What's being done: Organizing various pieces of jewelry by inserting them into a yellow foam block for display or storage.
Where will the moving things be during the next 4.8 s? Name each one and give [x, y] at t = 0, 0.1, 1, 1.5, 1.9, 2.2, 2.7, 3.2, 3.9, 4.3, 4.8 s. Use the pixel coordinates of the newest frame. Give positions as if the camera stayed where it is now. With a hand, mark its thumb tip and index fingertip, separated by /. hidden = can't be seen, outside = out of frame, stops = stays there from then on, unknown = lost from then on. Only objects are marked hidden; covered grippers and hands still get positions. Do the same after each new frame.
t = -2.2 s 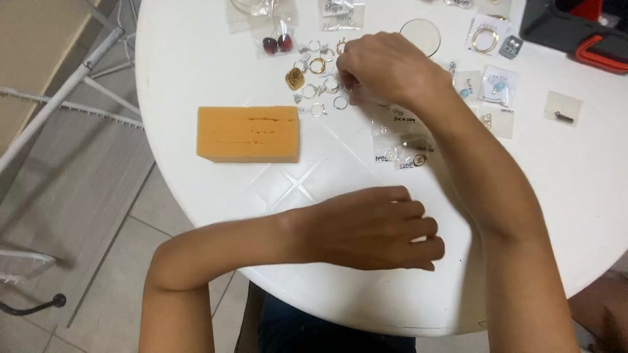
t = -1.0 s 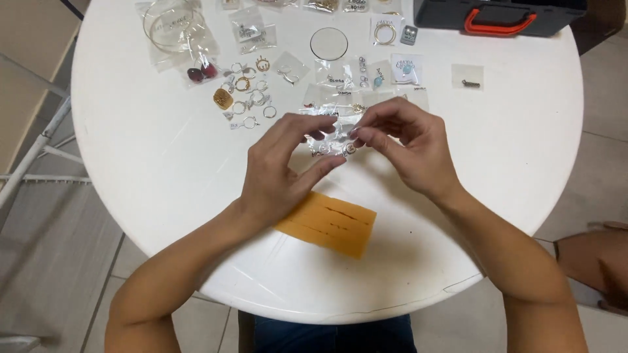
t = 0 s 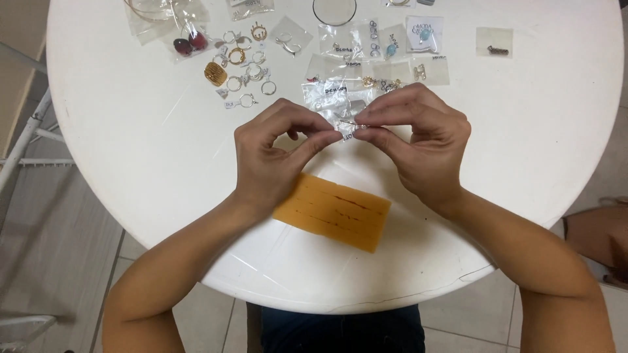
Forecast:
yellow foam block: [334, 212] [334, 212] [334, 212] [330, 151] stops
ring with round white stone: [347, 126] [343, 130] [365, 115] [380, 115] [364, 136] stops
left hand: [338, 132]/[330, 134] [336, 130]/[332, 126] [353, 192]/[346, 114] [347, 175]/[346, 136] [350, 157]/[355, 140] [349, 157]/[358, 143] [349, 170]/[359, 147] [350, 169]/[362, 147] [351, 166]/[362, 151] [346, 164]/[359, 145] [363, 180]/[371, 166]
right hand: [354, 130]/[365, 121] [348, 137]/[358, 126] [366, 116]/[378, 107] [382, 110]/[390, 105] [367, 132]/[370, 126] [368, 130]/[369, 128] [375, 125]/[367, 126] [376, 124]/[375, 123] [371, 125]/[374, 129] [370, 131]/[366, 126] [320, 79]/[319, 75]

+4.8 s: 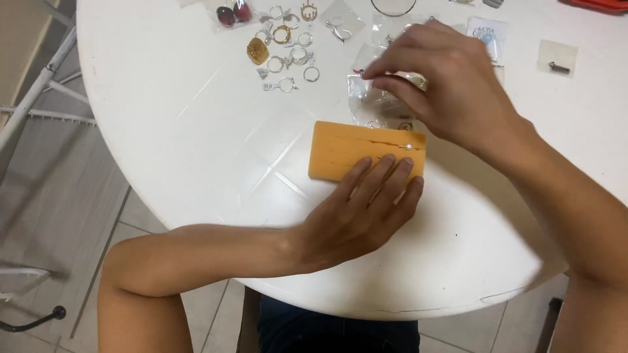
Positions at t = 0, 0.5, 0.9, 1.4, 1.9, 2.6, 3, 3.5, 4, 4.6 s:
thin silver ring: [311, 74] [314, 66] [403, 107] [401, 123] [397, 122] [391, 159] [384, 158] stops
left hand: [402, 195]/[414, 182] [405, 186]/[405, 175] [357, 88]/[363, 88] [388, 135]/[390, 125] [388, 129]/[385, 125] [350, 165]/[359, 178] [341, 167]/[353, 191] [343, 167]/[353, 192] [356, 166]/[373, 166] [357, 168]/[381, 161]
right hand: [372, 79]/[371, 75] [322, 71]/[324, 69] [415, 101]/[405, 100] [413, 116]/[410, 114] [401, 119]/[415, 114] [396, 159]/[398, 153] [389, 159]/[394, 155] [386, 154]/[393, 157] [394, 157]/[392, 160] [393, 154]/[396, 155]

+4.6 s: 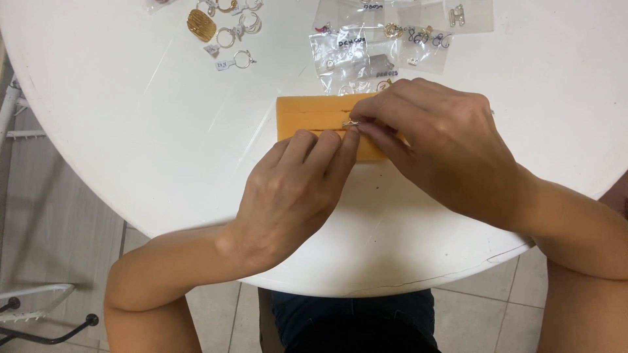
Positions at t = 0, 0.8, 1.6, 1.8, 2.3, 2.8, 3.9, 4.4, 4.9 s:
thin silver ring: [350, 124] [350, 134] [342, 145] stops
wide silver ring with tag: [249, 21] [249, 21] [249, 21] [249, 21] [255, 20] [358, 92] [353, 107] [286, 120] [291, 136]
left hand: [324, 142]/[349, 130] [319, 141]/[336, 148] [309, 112]/[297, 112] [101, 34]/[164, 26] outside/[139, 3] [343, 174]/[324, 111] [307, 160]/[270, 136] [279, 151]/[292, 142] [274, 149]/[281, 139]
right hand: [361, 119]/[364, 119] [363, 136]/[371, 138] [376, 102]/[389, 83] [336, 28]/[330, 18] [265, 25]/[264, 20] [367, 87]/[363, 99] [358, 106]/[359, 107] [283, 113]/[294, 121] [292, 129]/[301, 142]

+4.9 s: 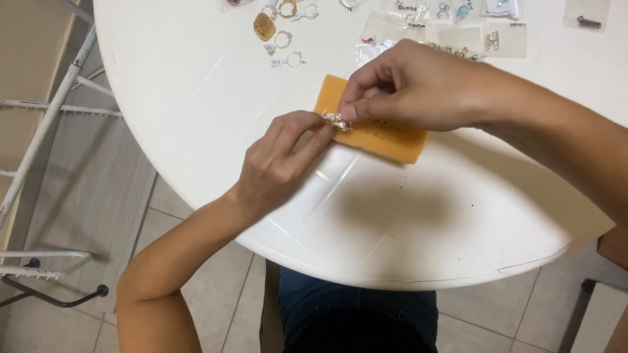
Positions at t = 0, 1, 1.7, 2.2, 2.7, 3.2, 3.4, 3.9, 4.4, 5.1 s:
yellow foam block: [372, 124] [375, 120] [381, 121] [364, 148] stops
wide silver ring with tag: [339, 122] [333, 112] [322, 157] stops
silver ring with small setting: [282, 39] [282, 39] [282, 39] [288, 31] [378, 100] [402, 114] [400, 116] [384, 126] [388, 124] [410, 149]
left hand: [325, 130]/[332, 122] [334, 128]/[323, 118] [356, 159]/[335, 91] [332, 186]/[318, 101] [367, 112]/[367, 113] [379, 127]/[360, 130] [379, 126]/[348, 116] [367, 124]/[364, 121] [383, 131]/[377, 137] [399, 174]/[404, 156]
right hand: [342, 115]/[347, 128] [339, 105]/[345, 115] [343, 36]/[336, 40] [301, 35]/[298, 33] [376, 85]/[377, 77] [400, 109]/[414, 99] [397, 113]/[417, 107] [379, 123]/[403, 121] [388, 124]/[411, 107] [411, 141]/[420, 144]

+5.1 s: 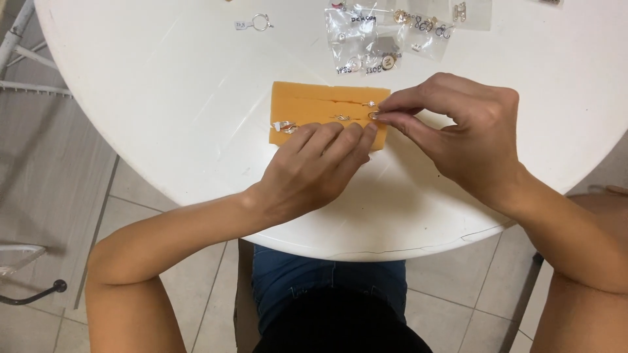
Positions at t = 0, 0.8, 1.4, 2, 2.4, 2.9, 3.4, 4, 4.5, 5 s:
slim ring with openwork top: hidden hidden hidden hidden [339, 1] [354, 89] [362, 100] [364, 105] [362, 110] [317, 110]
left hand: [364, 143]/[369, 125] [356, 142]/[369, 133] [370, 151]/[371, 123] outside outside [347, 90]/[347, 80] [349, 106]/[354, 90] [362, 117]/[353, 110] [355, 116]/[343, 110] [315, 145]/[315, 120]
right hand: [376, 109]/[384, 111] [374, 118]/[374, 106] [390, 119]/[402, 108] [445, 97]/[447, 94] [424, 66]/[424, 47] [347, 92]/[367, 76] [362, 106]/[371, 89] [368, 114]/[374, 94] [352, 112]/[383, 101] [317, 107]/[323, 103]

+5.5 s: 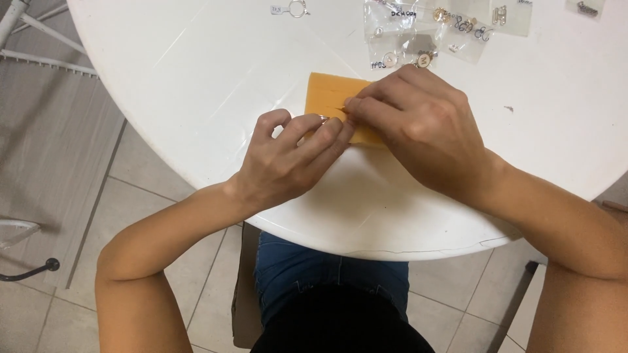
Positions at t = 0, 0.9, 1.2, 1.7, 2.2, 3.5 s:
yellow foam block: [353, 111] [365, 113] [365, 113] [365, 113] [365, 113] [375, 116]
silver ring with price tag: [296, 9] [296, 9] [295, 11] [287, 17] [332, 19] [404, 79]
left hand: [331, 126]/[349, 120] [366, 197]/[354, 175] [358, 191]/[355, 168] [275, 26]/[275, 10] [318, 35]/[300, 36] [392, 143]/[377, 102]
right hand: [360, 101]/[356, 107] [316, 23]/[317, 4] [300, 25]/[304, 3] [289, 26]/[288, 4] [323, 12]/[343, 4] [405, 67]/[409, 68]

